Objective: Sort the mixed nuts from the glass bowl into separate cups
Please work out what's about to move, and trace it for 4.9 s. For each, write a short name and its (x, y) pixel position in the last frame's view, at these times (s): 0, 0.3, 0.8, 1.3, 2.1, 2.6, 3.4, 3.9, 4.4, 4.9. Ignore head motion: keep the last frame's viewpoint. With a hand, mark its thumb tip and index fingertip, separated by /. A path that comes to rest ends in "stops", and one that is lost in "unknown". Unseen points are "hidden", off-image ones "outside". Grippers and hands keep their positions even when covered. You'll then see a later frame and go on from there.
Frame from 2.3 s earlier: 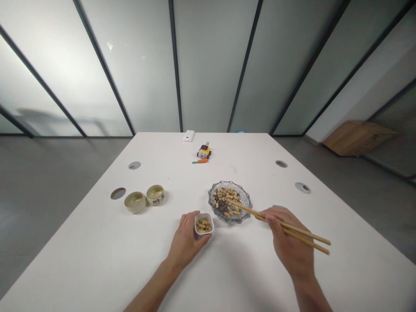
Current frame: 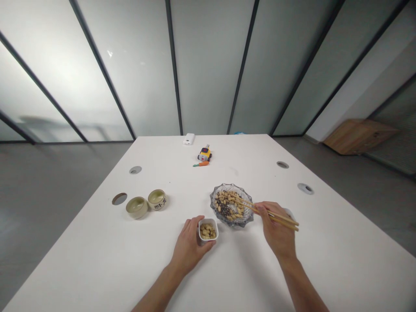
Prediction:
pair of wooden chopsticks: (266, 214) (263, 212) (265, 222) (257, 217) (261, 217) (252, 237) (225, 231) (239, 249) (259, 217) (262, 220)
peanut in its shell: hidden hidden (208, 215) (207, 211) (207, 211) (207, 211) (207, 211) (199, 210) hidden hidden
left hand: (208, 241)/(205, 220) (207, 241)/(205, 220) (209, 241)/(206, 220) (208, 241)/(205, 220) (208, 242)/(205, 220) (208, 244)/(205, 223) (208, 243)/(205, 229) (208, 244)/(206, 226) stops
right hand: (259, 205)/(254, 208) (256, 205)/(251, 208) (261, 212)/(253, 217) (250, 211)/(246, 212) (254, 212)/(249, 212) (240, 229)/(234, 233) (216, 229)/(211, 229) (231, 245)/(224, 246) (250, 212)/(245, 212) (254, 214)/(248, 214)

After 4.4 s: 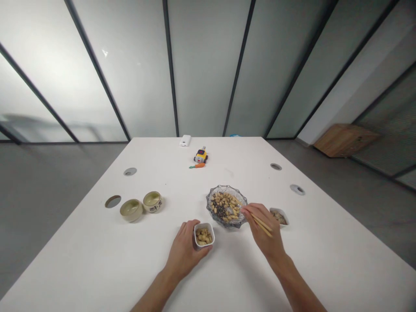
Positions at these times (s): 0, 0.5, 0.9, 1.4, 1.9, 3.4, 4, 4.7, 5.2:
pair of wooden chopsticks: (254, 218) (257, 221) (266, 241) (253, 218) (263, 233) (269, 228) (263, 226) (264, 222) (260, 223)
right hand: (245, 213)/(240, 213) (249, 216)/(243, 215) (254, 233)/(249, 235) (246, 214)/(242, 216) (259, 226)/(252, 231) (261, 223)/(258, 224) (255, 221)/(251, 223) (257, 218)/(255, 221) (252, 219)/(248, 220)

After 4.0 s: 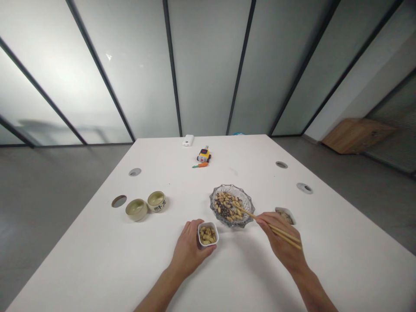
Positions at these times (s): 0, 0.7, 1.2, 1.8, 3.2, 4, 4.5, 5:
pair of wooden chopsticks: (268, 225) (269, 221) (265, 222) (267, 222) (269, 233) (262, 232) (270, 254) (263, 232)
right hand: (259, 220)/(256, 222) (262, 217)/(260, 220) (257, 218)/(253, 219) (260, 218)/(255, 219) (258, 229)/(254, 230) (255, 231)/(251, 231) (259, 244)/(253, 244) (254, 229)/(251, 228)

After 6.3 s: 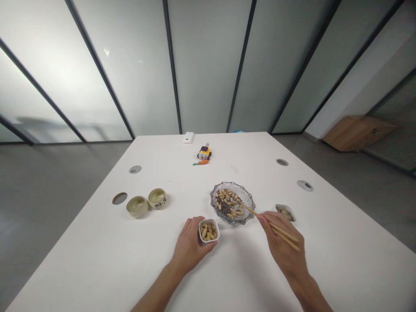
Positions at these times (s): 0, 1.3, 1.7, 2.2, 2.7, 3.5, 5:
pair of wooden chopsticks: (268, 224) (270, 222) (284, 225) (270, 225) (265, 226) (270, 232) (257, 215)
right hand: (260, 219)/(257, 220) (259, 219)/(260, 224) (273, 218)/(266, 221) (260, 220)/(259, 224) (255, 222)/(254, 226) (256, 226)/(256, 231) (248, 207)/(242, 205)

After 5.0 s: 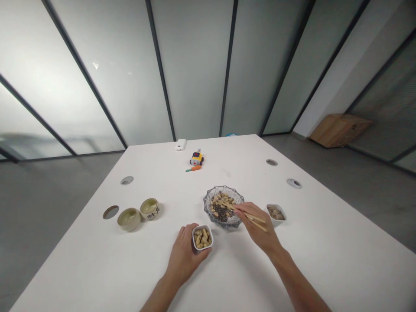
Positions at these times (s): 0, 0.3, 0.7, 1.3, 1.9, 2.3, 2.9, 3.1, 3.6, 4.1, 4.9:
pair of wooden chopsticks: (247, 217) (298, 225) outside outside (367, 268) (335, 258) (296, 245) (287, 243) (254, 221) (245, 221) (243, 220)
white square cup of peanuts: (202, 238) (203, 239) (274, 254) (254, 199) hidden hidden (265, 194) stops
white square cup of brownish nuts: (276, 215) (276, 215) (276, 215) (276, 215) (282, 211) (284, 193) stops
green ceramic cup with black markings: (150, 209) (150, 209) (150, 209) (150, 209) (150, 209) (150, 209) (150, 209) (152, 207) (189, 221) stops
left hand: (204, 248)/(201, 230) (205, 250)/(201, 232) (283, 275)/(276, 239) (258, 207)/(258, 194) (285, 221)/(280, 202) (288, 201)/(280, 186) (162, 207)/(151, 191) (159, 211)/(152, 203) (193, 228)/(185, 212) stops
right hand: (238, 210)/(232, 208) (295, 215)/(281, 215) outside outside (390, 286)/(358, 267) unknown

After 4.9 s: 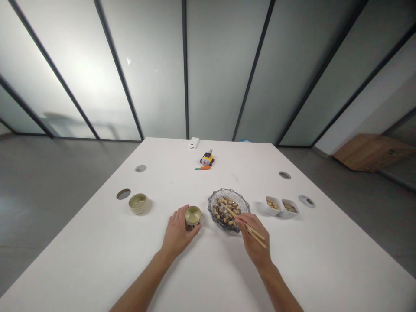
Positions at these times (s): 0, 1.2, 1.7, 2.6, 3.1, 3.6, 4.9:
pair of wooden chopsticks: (246, 225) (248, 226) (247, 228) (244, 231) (245, 233) (245, 233) (241, 233)
right hand: (239, 221)/(235, 219) (244, 221)/(240, 221) (242, 223)/(239, 224) (241, 225)/(237, 227) (242, 226)/(237, 228) (242, 225)/(237, 226) (240, 228)/(235, 228)

